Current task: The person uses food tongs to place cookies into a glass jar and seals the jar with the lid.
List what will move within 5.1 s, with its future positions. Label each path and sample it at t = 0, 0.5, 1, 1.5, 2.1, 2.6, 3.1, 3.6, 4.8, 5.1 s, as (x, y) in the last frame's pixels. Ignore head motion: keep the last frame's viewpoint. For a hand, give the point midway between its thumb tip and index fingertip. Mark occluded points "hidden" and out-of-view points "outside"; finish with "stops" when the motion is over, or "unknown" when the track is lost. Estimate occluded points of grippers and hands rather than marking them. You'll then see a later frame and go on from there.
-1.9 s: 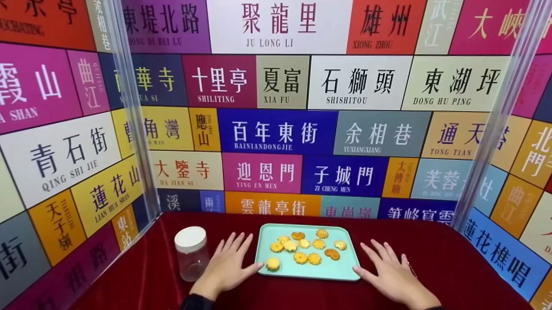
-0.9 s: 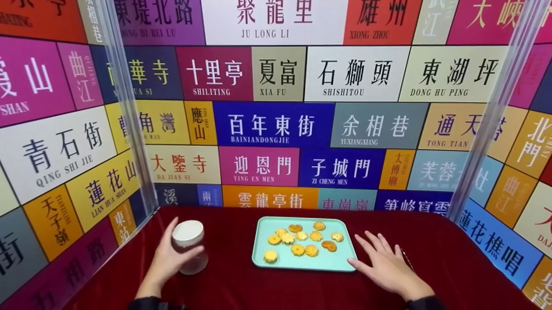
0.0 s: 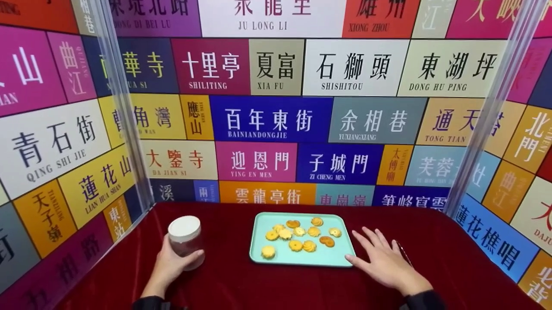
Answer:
clear glass jar: (188, 248) (190, 246) (232, 241) (271, 254) (305, 277) (305, 281) stops
white round jar lid: (184, 227) (187, 224) (229, 218) (270, 228) (305, 252) (305, 254) (306, 262) stops
left hand: (194, 237) (198, 233) (241, 227) (281, 240) (316, 260) (317, 262) (316, 270) stops

